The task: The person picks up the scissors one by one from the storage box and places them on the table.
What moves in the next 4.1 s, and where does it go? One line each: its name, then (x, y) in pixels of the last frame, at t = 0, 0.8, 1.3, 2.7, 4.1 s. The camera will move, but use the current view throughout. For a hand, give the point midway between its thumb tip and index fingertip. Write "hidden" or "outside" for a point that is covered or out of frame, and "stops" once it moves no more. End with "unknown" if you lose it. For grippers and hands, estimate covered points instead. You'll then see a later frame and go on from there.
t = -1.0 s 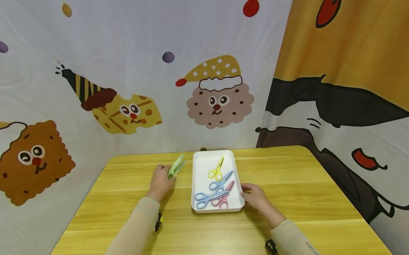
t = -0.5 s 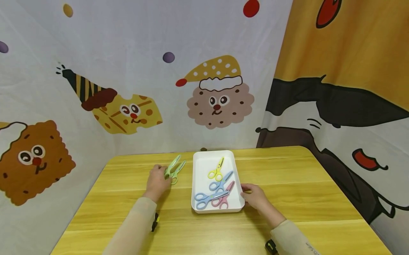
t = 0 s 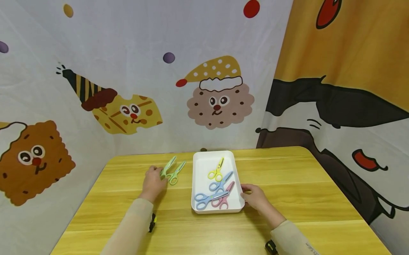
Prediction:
green scissors: (167, 168) (162, 170) (161, 170) (161, 172) (160, 173)

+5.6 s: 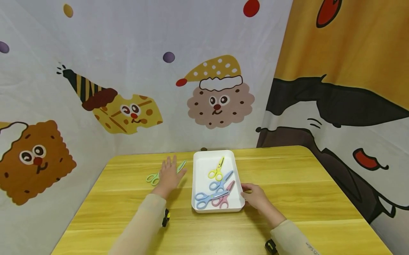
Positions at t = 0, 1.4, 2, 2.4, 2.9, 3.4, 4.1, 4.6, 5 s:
left hand: (181, 162) (217, 163) (219, 169) (220, 173) (219, 174) (218, 177) (215, 177) stops

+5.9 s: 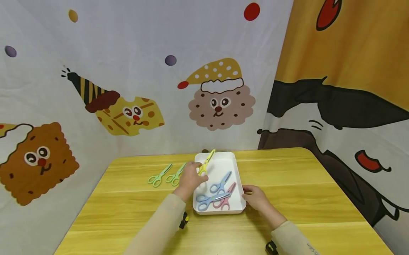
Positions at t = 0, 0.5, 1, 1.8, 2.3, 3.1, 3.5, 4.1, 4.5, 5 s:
yellow scissors: (205, 164) (195, 162) (186, 163) (173, 165) (166, 166) (155, 169) (153, 171) (146, 172) (143, 174) (142, 176)
left hand: (205, 172) (196, 170) (186, 170) (172, 173) (165, 174) (155, 177) (151, 179) (144, 180) (140, 182) (139, 184)

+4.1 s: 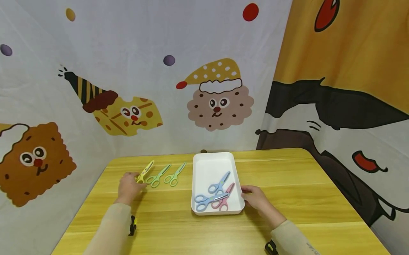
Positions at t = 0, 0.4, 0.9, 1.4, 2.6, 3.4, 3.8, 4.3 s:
left hand: (142, 181) (138, 182) (137, 185) (137, 186) (137, 182) (137, 181) (138, 176) (148, 170)

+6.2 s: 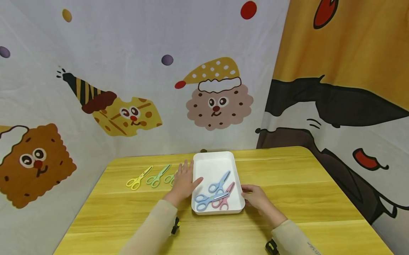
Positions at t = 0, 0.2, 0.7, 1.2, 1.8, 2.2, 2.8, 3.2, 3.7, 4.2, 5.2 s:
blue scissors: (220, 183) (220, 183) (220, 183) (220, 183) (220, 183) (223, 181) (223, 182) (222, 182) (220, 178) (215, 176) (201, 173)

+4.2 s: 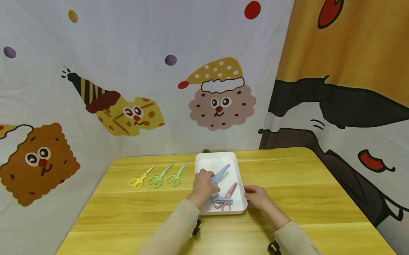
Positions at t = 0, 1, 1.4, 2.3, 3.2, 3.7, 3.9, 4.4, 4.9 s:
blue scissors: (218, 176) (203, 173) (198, 173) (187, 176) (179, 187) (178, 193) (177, 195) stops
left hand: (217, 185) (204, 180) (199, 181) (187, 183) (178, 197) (176, 202) (175, 204) (173, 206) (173, 207)

